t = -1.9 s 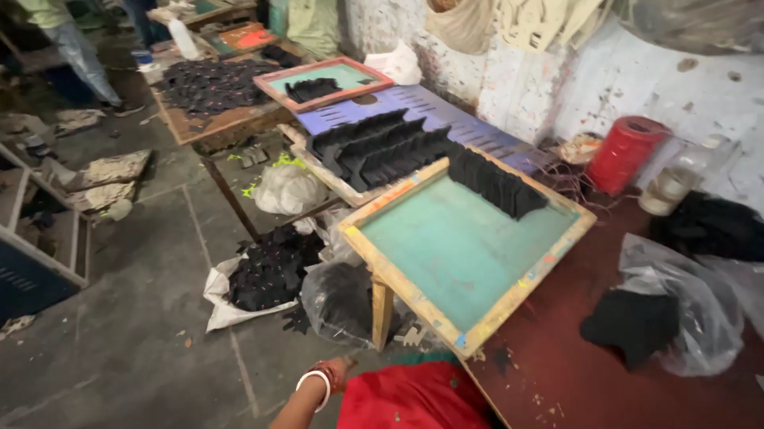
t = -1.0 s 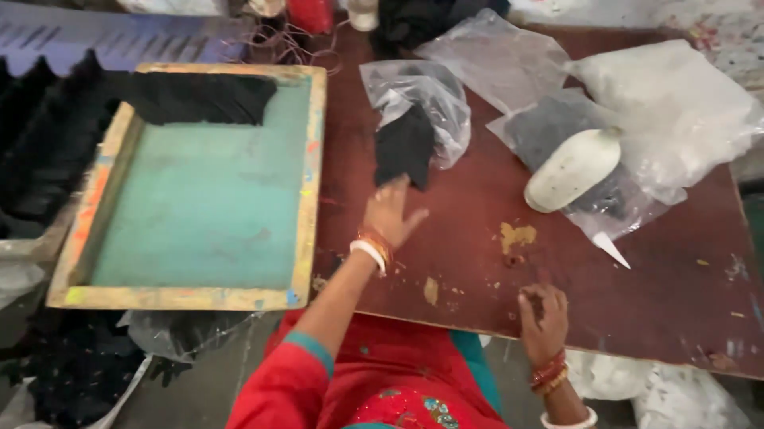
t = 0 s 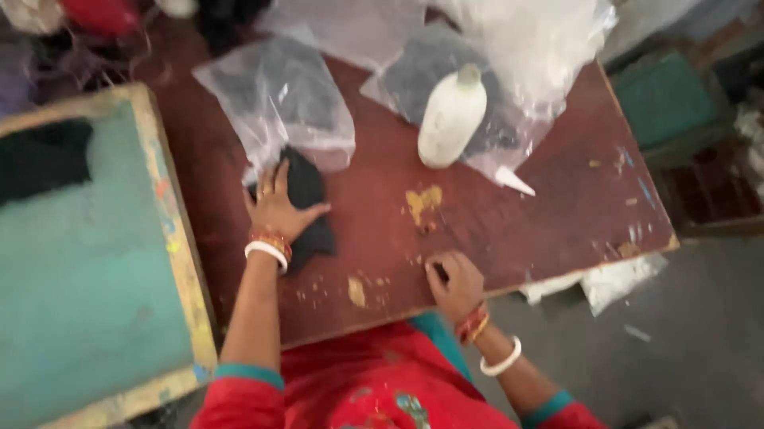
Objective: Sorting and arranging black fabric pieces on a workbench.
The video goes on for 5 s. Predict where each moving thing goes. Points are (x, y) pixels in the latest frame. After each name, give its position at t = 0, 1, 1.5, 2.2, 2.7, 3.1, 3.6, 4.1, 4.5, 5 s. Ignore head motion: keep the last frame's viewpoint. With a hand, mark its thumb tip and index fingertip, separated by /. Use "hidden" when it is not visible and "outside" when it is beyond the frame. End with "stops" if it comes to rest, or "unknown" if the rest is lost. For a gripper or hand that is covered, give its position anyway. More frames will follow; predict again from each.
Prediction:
frosted white bottle: (452, 117) (452, 117) (458, 109) (457, 141) (472, 157) stops
large stack of black fabric pieces: (296, 205) (284, 230) (284, 230) (284, 230) (281, 226) (290, 230) (273, 238) stops
black fabric piece: hidden hidden hidden hidden hidden hidden (330, 293) (307, 307) (255, 294) (255, 294)
left hand: (326, 208)/(282, 159) (408, 199)/(380, 152) (468, 138)/(448, 81) (507, 148)/(510, 110) (317, 210)/(309, 203) (332, 265)/(300, 237) (328, 312)/(319, 291) (312, 322)/(297, 305) (326, 300)/(304, 281) (333, 307)/(319, 290)
right hand: (432, 265)/(435, 263) (477, 74)/(475, 61) (481, 88)/(479, 83) (551, 114)/(550, 103) (506, 124)/(501, 122) (441, 207)/(431, 196) (345, 293)/(336, 286) (368, 296)/(358, 288) (353, 286)/(345, 277) (353, 300)/(345, 293)

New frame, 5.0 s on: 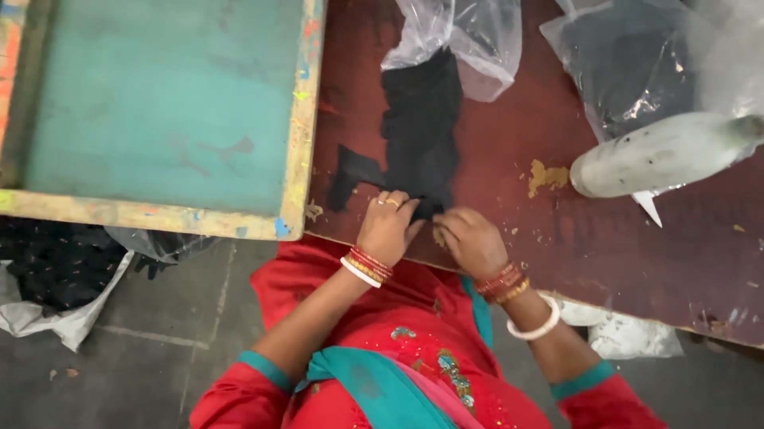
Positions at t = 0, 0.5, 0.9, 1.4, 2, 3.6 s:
black fabric piece: (423, 205) (350, 162) (354, 164) (354, 164) (354, 164) hidden
black fabric piece: hidden hidden hidden hidden (421, 208) (352, 164)
left hand: (419, 224)/(415, 202) (345, 199)/(337, 175) (303, 213)/(297, 181) (413, 204)/(405, 177) (420, 223)/(420, 188) (421, 217)/(418, 193)
right hand: (443, 227)/(439, 218) (468, 223)/(470, 213) (460, 227)/(462, 216) (476, 219)/(478, 208) (436, 209)/(430, 199) (445, 210)/(443, 201)

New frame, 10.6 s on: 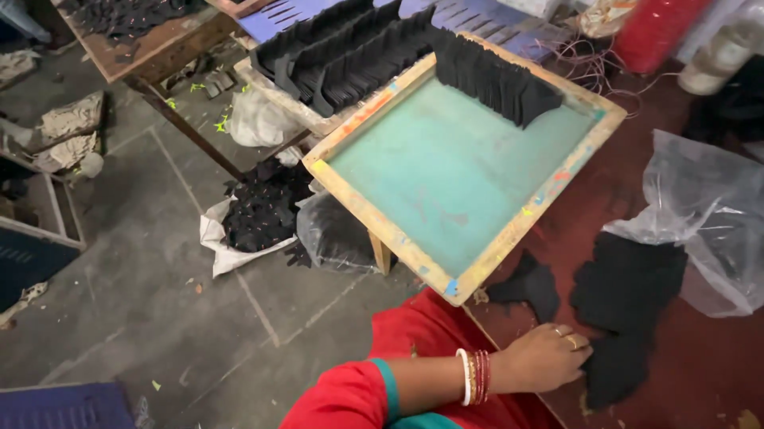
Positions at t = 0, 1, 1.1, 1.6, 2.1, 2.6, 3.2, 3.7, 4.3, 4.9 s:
black fabric piece: hidden hidden hidden hidden hidden (616, 369) (600, 356) (562, 311) (544, 294) hidden
black fabric piece: hidden hidden hidden hidden hidden hidden hidden (621, 363) (610, 373) (560, 302)
left hand: (578, 373)/(587, 351) (583, 380)/(583, 356) (582, 381)/(582, 356) (586, 390)/(587, 363) (587, 379)/(595, 354) (582, 379)/(587, 354) (589, 376)/(593, 351) (562, 345)/(558, 318) (596, 383)/(607, 364) (563, 333)/(558, 302)

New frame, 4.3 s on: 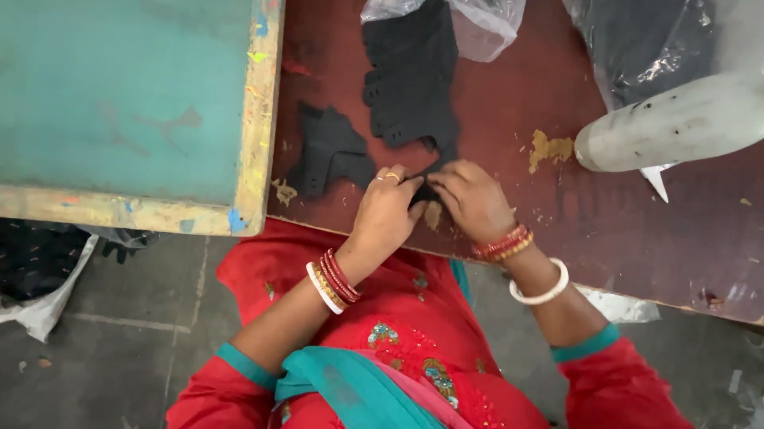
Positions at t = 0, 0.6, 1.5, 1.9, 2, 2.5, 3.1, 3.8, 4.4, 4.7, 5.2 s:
black fabric piece: (427, 184) (350, 149) (324, 147) hidden hidden hidden hidden hidden hidden hidden hidden
black fabric piece: hidden (441, 175) (422, 186) (326, 145) (326, 145) (326, 145) (326, 145) (326, 145) (326, 145) hidden hidden
black fabric piece: hidden hidden hidden hidden hidden (439, 168) (458, 209) (470, 211) (421, 193) (324, 139) (329, 148)
left hand: (421, 202)/(421, 177) (368, 181)/(345, 152) (403, 203)/(387, 180) (412, 151)/(403, 121) (421, 167)/(418, 143) (422, 192)/(421, 173) (427, 191)/(417, 162) (423, 186)/(413, 162) (393, 215)/(395, 198) (358, 161)/(339, 127) (434, 215)/(433, 176)
right hand: (439, 187)/(434, 174) (480, 200)/(479, 187) (478, 194)/(478, 182) (475, 176)/(476, 164) (472, 174)/(472, 161) (448, 182)/(442, 168) (466, 184)/(464, 172) (508, 180)/(510, 168) (526, 184)/(530, 176) (526, 187)/(532, 175) (490, 203)/(492, 191)

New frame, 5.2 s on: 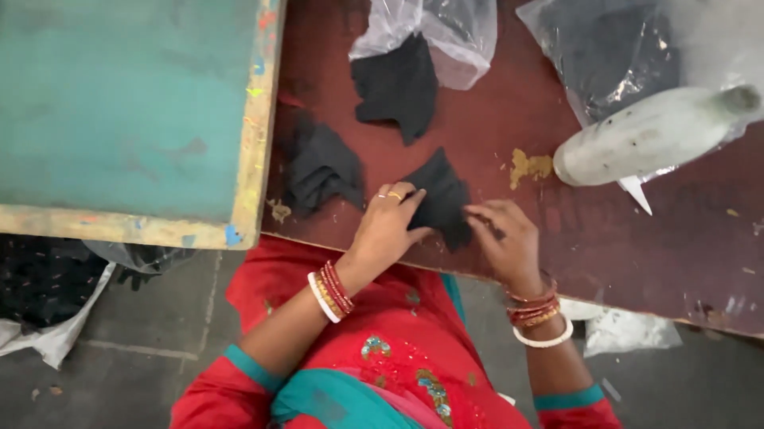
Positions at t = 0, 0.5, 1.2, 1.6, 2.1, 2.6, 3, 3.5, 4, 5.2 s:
black fabric piece: (437, 195) (433, 186) (345, 179) (345, 179) hidden hidden hidden hidden hidden hidden
black fabric piece: hidden hidden (435, 184) (430, 180) (356, 175) (343, 176) hidden hidden hidden hidden
black fabric piece: hidden hidden hidden hidden (428, 182) (428, 175) (375, 183) (340, 178) (340, 178) hidden
black fabric piece: hidden hidden hidden hidden hidden hidden (435, 174) (431, 165) (426, 166) (341, 186)
black fabric piece: hidden hidden hidden hidden hidden hidden hidden hidden (439, 209) (455, 213)
left hand: (425, 229)/(422, 192) (420, 226)/(421, 203) (426, 221)/(418, 193) (435, 221)/(427, 209) (382, 206)/(364, 176) (425, 211)/(423, 188) (383, 210)/(364, 179) (429, 202)/(422, 192) (414, 186)/(405, 170) (440, 228)/(431, 209)
right hand: (477, 216)/(478, 204) (443, 220)/(437, 208) (472, 212)/(470, 201) (458, 218)/(454, 206) (485, 212)/(484, 201) (443, 194)/(438, 184) (482, 214)/(480, 203) (447, 185)/(442, 175) (443, 182)/(440, 172) (486, 200)/(490, 180)

